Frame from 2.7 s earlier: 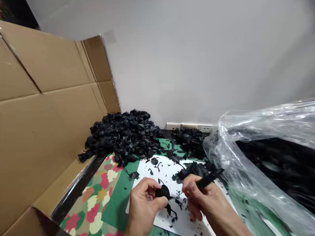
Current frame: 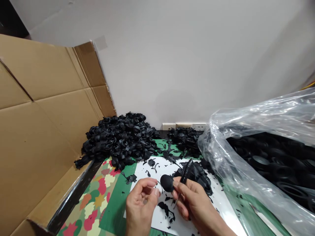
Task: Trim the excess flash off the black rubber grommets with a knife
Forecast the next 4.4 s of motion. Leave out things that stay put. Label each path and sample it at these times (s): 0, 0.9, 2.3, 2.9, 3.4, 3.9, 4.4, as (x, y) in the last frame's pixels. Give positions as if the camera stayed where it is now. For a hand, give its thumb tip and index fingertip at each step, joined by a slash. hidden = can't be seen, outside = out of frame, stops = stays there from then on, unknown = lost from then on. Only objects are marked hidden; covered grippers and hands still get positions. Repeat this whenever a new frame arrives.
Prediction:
black-handled trimming tool: (184, 178) (178, 185) (188, 180) (175, 186) (173, 188) (190, 183) (191, 183)
black ribbed rubber grommet: (167, 183) (162, 189) (159, 193) (161, 193) (158, 194) (158, 192) (157, 192)
left hand: (155, 188)/(155, 186) (157, 188)/(162, 190) (154, 189)/(159, 197) stops
right hand: (171, 178)/(174, 193) (164, 183)/(167, 197) (169, 182)/(170, 191) (162, 188)/(168, 205) (158, 189)/(166, 211) (169, 183)/(169, 185) (170, 181)/(169, 183)

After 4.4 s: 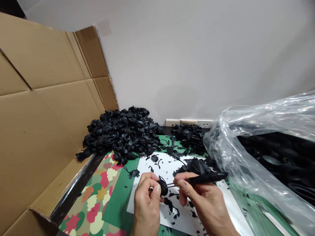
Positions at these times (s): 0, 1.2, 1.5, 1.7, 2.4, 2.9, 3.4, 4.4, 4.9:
black-handled trimming tool: (199, 180) (196, 192) (193, 210) (208, 172) (180, 180) (183, 180) (180, 179) (183, 185) (180, 184)
black ribbed rubber grommet: (162, 187) (162, 189) (164, 194) (164, 192) (168, 185) (170, 185) (167, 185) (165, 191) (167, 194)
left hand: (160, 182)/(163, 192) (159, 183)/(161, 194) (162, 186)/(163, 198) (161, 185)/(162, 196) (162, 182)/(166, 191) (162, 181)/(164, 190) (163, 184)/(164, 192) (159, 185)/(164, 194) (159, 186)/(164, 196)
right hand: (177, 178)/(174, 179) (172, 188)/(170, 189) (181, 191)/(172, 190) (188, 169)/(187, 173) (170, 184)/(173, 193) (172, 182)/(177, 190) (169, 183)/(173, 188) (168, 185)/(164, 189) (170, 186)/(171, 198)

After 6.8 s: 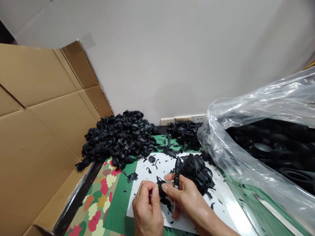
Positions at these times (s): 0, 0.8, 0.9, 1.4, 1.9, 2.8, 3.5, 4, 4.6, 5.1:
black-handled trimming tool: (176, 182) (176, 178) (175, 178) (169, 191) (162, 193) (177, 179) (180, 177) (176, 183) (179, 180) (178, 180)
black ribbed rubber grommet: (162, 189) (162, 189) (161, 189) (161, 192) (161, 191) (161, 191) (155, 184) (156, 184) (161, 184) (158, 183)
left hand: (155, 187)/(159, 190) (157, 187)/(159, 198) (157, 188)/(159, 198) (155, 189)/(158, 199) (155, 194)/(161, 194) (153, 190)/(159, 196) (150, 180)/(150, 191) (149, 177)/(152, 189) (164, 191)/(158, 176) (161, 190)/(155, 177)
right hand: (163, 182)/(165, 181) (165, 184)/(165, 180) (165, 184)/(164, 185) (166, 188)/(166, 198) (170, 193)/(167, 198) (164, 182)/(165, 189) (166, 176)/(170, 187) (161, 185)/(160, 190) (162, 178)/(170, 193) (161, 179)/(166, 190)

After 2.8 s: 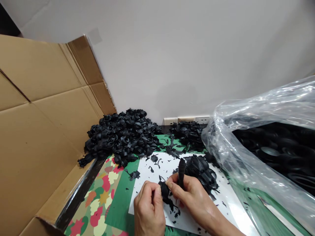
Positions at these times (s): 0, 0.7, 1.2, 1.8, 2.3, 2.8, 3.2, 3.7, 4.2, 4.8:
black-handled trimming tool: (181, 178) (184, 176) (180, 182) (184, 179) (183, 179) (184, 177) (183, 177) (179, 173) (193, 164) (213, 152)
black ribbed rubber grommet: (164, 189) (158, 182) (159, 182) (164, 183) (161, 182) (161, 182) (161, 182) (147, 161) hidden hidden
clump of untrimmed black grommets: (199, 171) (199, 171) (199, 171) (199, 171) (199, 171) (199, 171) (199, 171) (199, 171) (199, 171) (195, 178)
left hand: (156, 188)/(162, 194) (154, 178)/(152, 189) (153, 176)/(155, 188) (167, 189)/(161, 175) (165, 189)/(158, 175) (162, 187)/(156, 176) (161, 186)/(154, 177) (155, 164)/(145, 155) (247, 118)/(227, 106) (186, 180)/(187, 182)
right hand: (167, 181)/(168, 188) (169, 175)/(174, 186) (165, 184)/(163, 188) (167, 177)/(173, 192) (165, 177)/(170, 189) (167, 176)/(172, 188) (166, 176)/(172, 188) (163, 168)/(161, 178) (177, 157)/(171, 155) (197, 153)/(194, 152)

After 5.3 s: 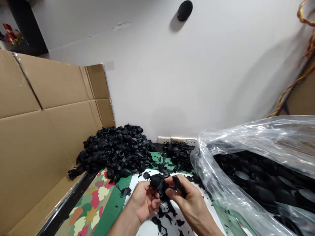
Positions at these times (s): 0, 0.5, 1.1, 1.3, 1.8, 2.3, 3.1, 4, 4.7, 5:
black-handled trimming tool: (180, 187) (182, 186) (175, 185) (169, 175) (164, 164) (181, 164) (173, 185) (182, 175) (179, 199) (178, 200)
black ribbed rubber grommet: (157, 182) (165, 184) (161, 186) (158, 185) (156, 177) (153, 177) (159, 185) (160, 197) (166, 198) (164, 198)
clump of untrimmed black grommets: (165, 191) (171, 197) (164, 205) (161, 204) (163, 203) (176, 190) stops
left hand: (156, 182)/(157, 188) (160, 177)/(159, 189) (168, 189)/(161, 197) (162, 183)/(155, 195) (157, 178)/(151, 187) (155, 175)/(154, 182) (160, 178)/(158, 176) (158, 190)/(156, 188) (170, 196)/(165, 190) (168, 194)/(163, 189)
right hand: (168, 188)/(165, 183) (173, 180)/(174, 188) (166, 181)/(170, 190) (162, 175)/(165, 182) (157, 166)/(156, 172) (175, 164)/(174, 169) (165, 183)/(163, 185) (176, 170)/(176, 177) (178, 196)/(170, 198) (173, 194)/(169, 200)

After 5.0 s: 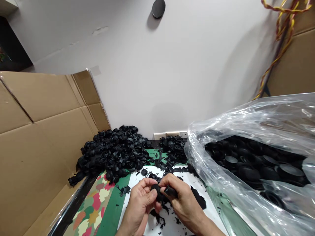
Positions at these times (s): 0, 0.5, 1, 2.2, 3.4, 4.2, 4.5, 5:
black-handled trimming tool: (171, 193) (167, 195) (173, 187) (177, 188) (170, 194) (178, 182) (171, 201) (166, 194)
black ribbed rubber grommet: (157, 193) (154, 185) (147, 177) (163, 188) (157, 194) (151, 193) (152, 194) (154, 200)
left hand: (160, 189)/(156, 184) (154, 179)/(149, 175) (148, 174)/(146, 170) (169, 190)/(158, 195) (159, 197)/(163, 187) (157, 196)/(151, 186) (157, 200)/(153, 186) (158, 205)/(156, 194)
right hand: (166, 188)/(162, 194) (165, 198)/(165, 200) (172, 183)/(164, 180) (168, 180)/(171, 190) (170, 194)/(163, 195) (170, 176)/(174, 187) (164, 190)/(157, 191) (175, 186)/(172, 189)

